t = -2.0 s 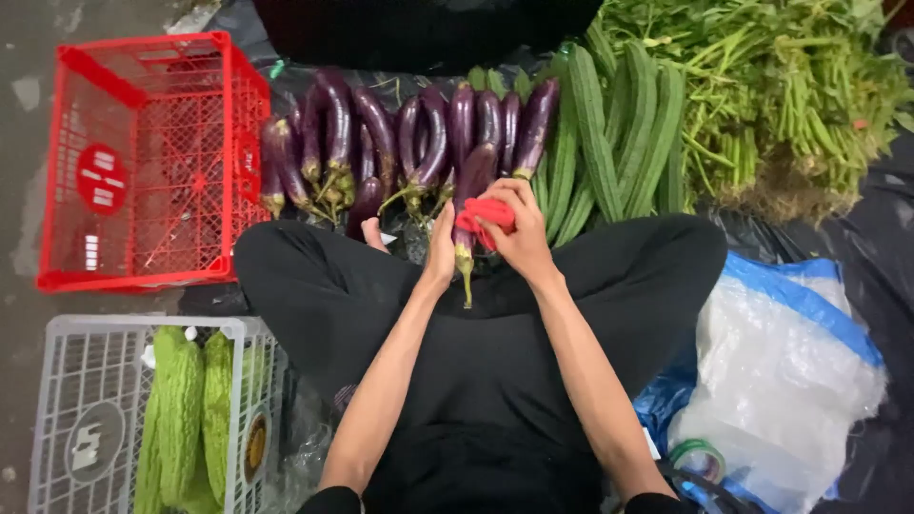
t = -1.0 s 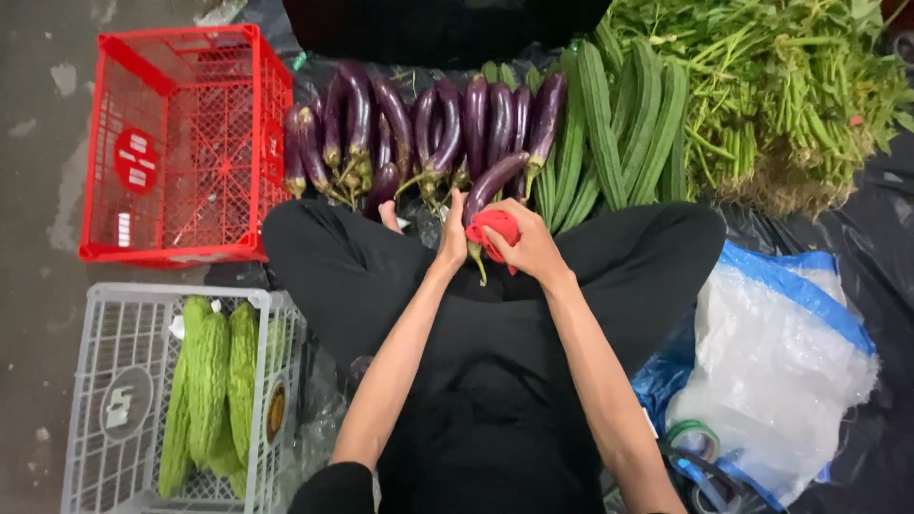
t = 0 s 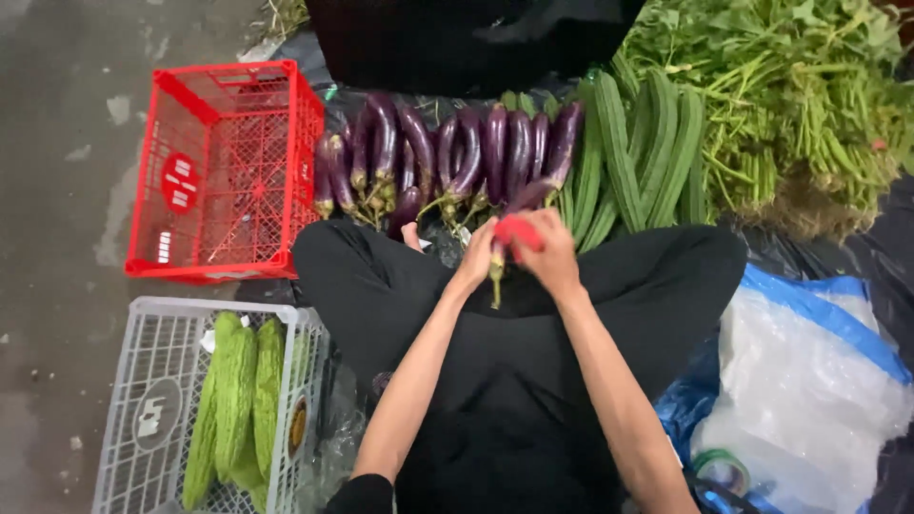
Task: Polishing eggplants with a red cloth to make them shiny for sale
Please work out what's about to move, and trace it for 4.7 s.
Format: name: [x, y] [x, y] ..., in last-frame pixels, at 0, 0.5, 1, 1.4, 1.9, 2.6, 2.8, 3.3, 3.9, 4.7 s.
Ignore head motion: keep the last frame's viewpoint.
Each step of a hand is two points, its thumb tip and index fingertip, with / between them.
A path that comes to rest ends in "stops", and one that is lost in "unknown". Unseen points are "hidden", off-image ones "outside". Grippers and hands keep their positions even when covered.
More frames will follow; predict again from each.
red cloth: [517, 233] [548, 223] [539, 230] [565, 230] [579, 237] [566, 218] [566, 222] [562, 225] [500, 239] [499, 260]
slender curved purple eggplant: [514, 217] [519, 217] [520, 228] [530, 242] [536, 237] [531, 259] [533, 262] [529, 259] [484, 201] [481, 207]
left hand: [492, 227]/[509, 232] [503, 221]/[514, 218] [504, 225]/[516, 223] [535, 246]/[534, 238] [532, 238]/[539, 241] [523, 249]/[526, 270] [523, 251]/[527, 273] [521, 244]/[535, 264] [471, 204]/[487, 210] [466, 202]/[493, 217]
right hand: [512, 237]/[515, 217] [529, 214]/[541, 201] [515, 223]/[548, 189] [578, 204]/[571, 207] [588, 199]/[574, 197] [606, 225]/[572, 189] [615, 237]/[569, 183] [545, 219]/[560, 212] [483, 247]/[491, 222] [484, 260]/[491, 245]

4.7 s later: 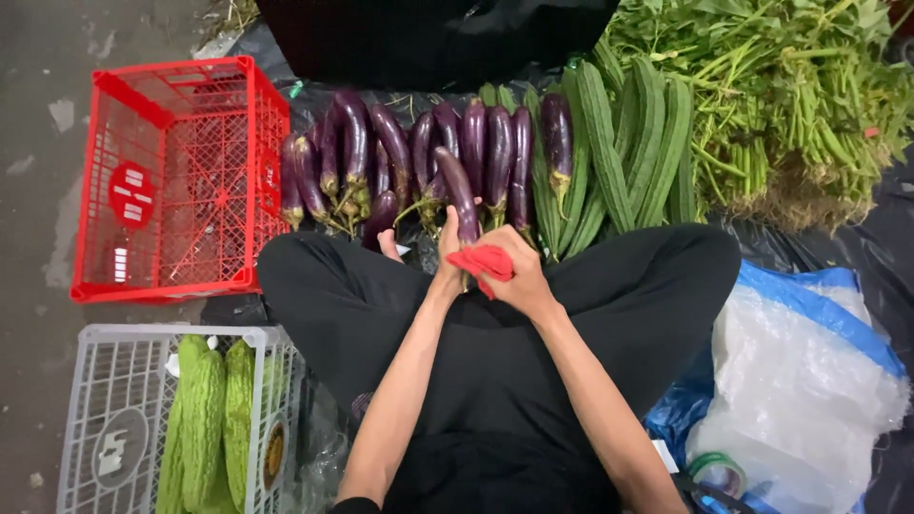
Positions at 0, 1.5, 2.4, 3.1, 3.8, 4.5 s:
red cloth: [483, 264] [536, 227] [502, 241] [559, 225] [526, 227] [517, 237]
slender curved purple eggplant: [463, 207] [512, 240] [481, 219] [519, 241] [500, 253] [500, 254]
left hand: [447, 203]/[475, 217] [508, 235]/[509, 228] [467, 221]/[480, 235] [513, 242]/[517, 240] [503, 230]/[504, 220] [511, 240]/[504, 217]
right hand: [467, 264]/[474, 249] [524, 217]/[539, 212] [494, 258]/[496, 203] [544, 213]/[560, 199] [514, 228]/[526, 209] [514, 228]/[512, 219]

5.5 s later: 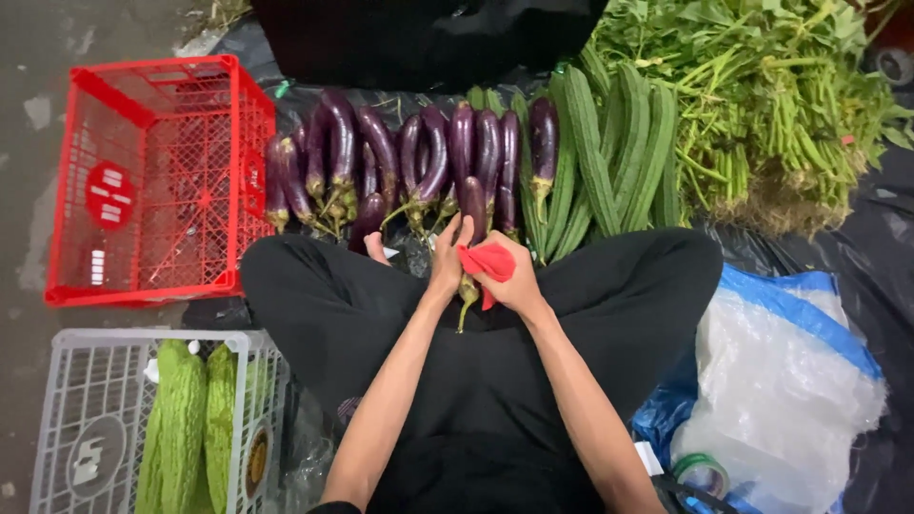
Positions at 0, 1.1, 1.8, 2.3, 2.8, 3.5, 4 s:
red cloth: [488, 264] [500, 240] [483, 252] [535, 242] [538, 242] [510, 273] [506, 283]
slender curved purple eggplant: [473, 233] [475, 243] [439, 213] [499, 250] [448, 232] [137, 432] [137, 434]
left hand: [468, 217]/[473, 211] [463, 219]/[469, 208] [424, 212]/[440, 198] [497, 231]/[499, 215] [459, 235]/[445, 204] [150, 430]/[131, 431] [133, 437]/[117, 444]
right hand: [461, 271]/[471, 254] [482, 241]/[493, 220] [455, 271]/[472, 226] [524, 216]/[532, 202] [543, 210]/[554, 200] [500, 247]/[511, 233] [497, 263]/[501, 250]

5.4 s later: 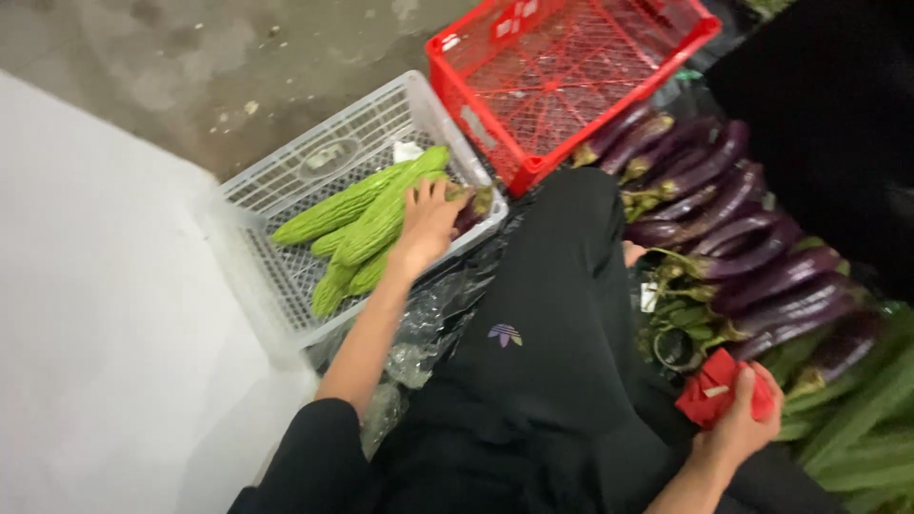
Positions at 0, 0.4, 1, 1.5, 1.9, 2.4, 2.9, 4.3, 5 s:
red cloth: [721, 390] [730, 400] [815, 447] [784, 447] [808, 451] [780, 432] [766, 410] [771, 411] [736, 417]
slender curved purple eggplant: [464, 217] [488, 213] [627, 291] stops
thick purple eggplant: [843, 353] [843, 353] [843, 353] [843, 353] [850, 416] [788, 395] [799, 379] [786, 368] [756, 373]
left hand: [453, 231]/[468, 187] [482, 231]/[462, 231] [761, 388]/[755, 375] [803, 412]/[778, 397] [749, 417]/[746, 419] [709, 410]/[722, 383] [725, 397]/[739, 385] [707, 390]/[747, 362] [752, 352]/[754, 381]
right hand: [747, 374]/[756, 370] [742, 373]/[762, 374] [848, 442]/[870, 453] [845, 459]/[834, 449] [873, 492]/[872, 462] [773, 403]/[831, 410] [733, 386]/[831, 387] [752, 385]/[773, 390] [714, 400]/[838, 399]

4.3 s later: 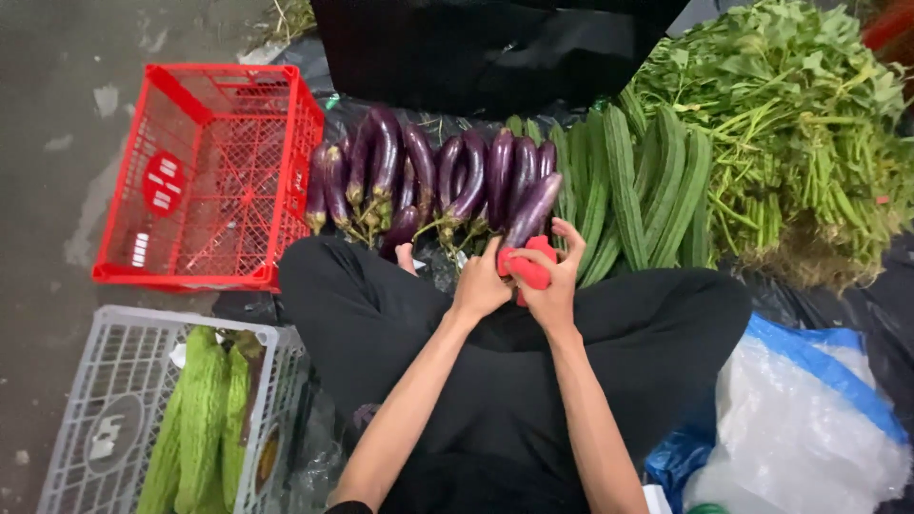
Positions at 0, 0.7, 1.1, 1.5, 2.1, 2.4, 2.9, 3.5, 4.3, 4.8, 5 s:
red cloth: [528, 266] [525, 288] [521, 286] [521, 287] [539, 276] [538, 273] [531, 269] [544, 259] [531, 253] [513, 252] [535, 223]
thick purple eggplant: [530, 218] [517, 242] [517, 241] [521, 247] [529, 250] [526, 245] [510, 248] [523, 252] [514, 238] [483, 228] [510, 253]
left hand: [509, 284]/[507, 242] [489, 242]/[519, 249] [498, 240]/[524, 255] [509, 241]/[526, 241] [520, 246]/[524, 238] [507, 247]/[528, 260] [504, 250]/[521, 254] [513, 250]/[522, 242] [501, 234]/[516, 240] [479, 236]/[493, 231] [492, 236]/[515, 248]
right hand: [506, 262]/[514, 253] [504, 294]/[551, 214] [492, 304]/[556, 214] [487, 301]/[564, 214] [520, 262]/[564, 219] [519, 260]/[561, 217] [502, 269]/[530, 255] [524, 258]/[565, 225] [513, 245]/[529, 221] [494, 253]/[535, 222] [510, 226]/[547, 209]

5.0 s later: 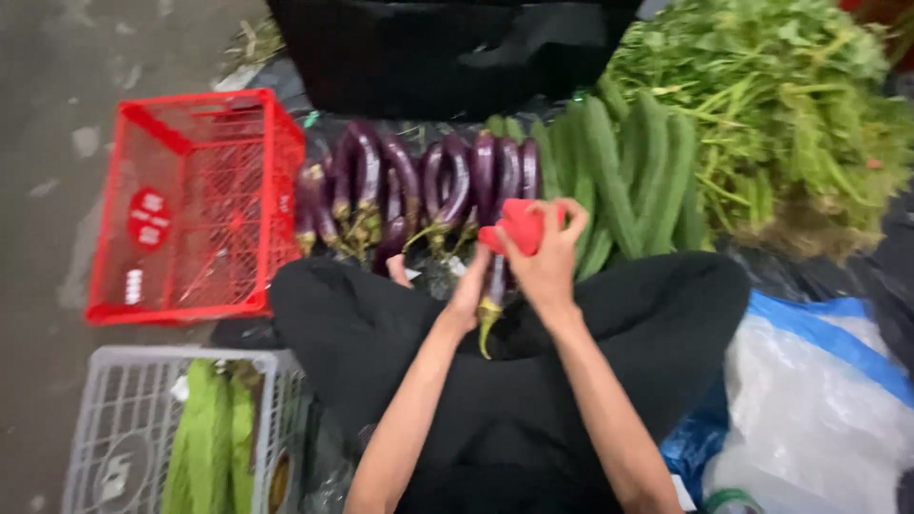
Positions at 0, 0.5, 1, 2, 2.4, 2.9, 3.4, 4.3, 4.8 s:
red cloth: [520, 227] [479, 293] [558, 228] [548, 248] [545, 245] [492, 275] [530, 242] [519, 244] [483, 283]
thick purple eggplant: [500, 257] [470, 243] [521, 271] [496, 293] [496, 299] [474, 251] [502, 264] [501, 260] [478, 243]
left hand: [480, 242]/[504, 252] [450, 231]/[489, 226] [515, 265]/[529, 261] [489, 261]/[520, 290] [494, 265]/[522, 299] [456, 224]/[480, 239] [495, 243]/[512, 260] [497, 246]/[506, 234] [461, 236]/[478, 238]
right hand: [495, 232]/[531, 212] [455, 300]/[472, 282] [542, 219]/[551, 214] [543, 223]/[544, 231] [543, 216]/[542, 230] [471, 282]/[476, 268] [510, 231]/[529, 225] [498, 240]/[513, 228] [475, 286]/[477, 271]

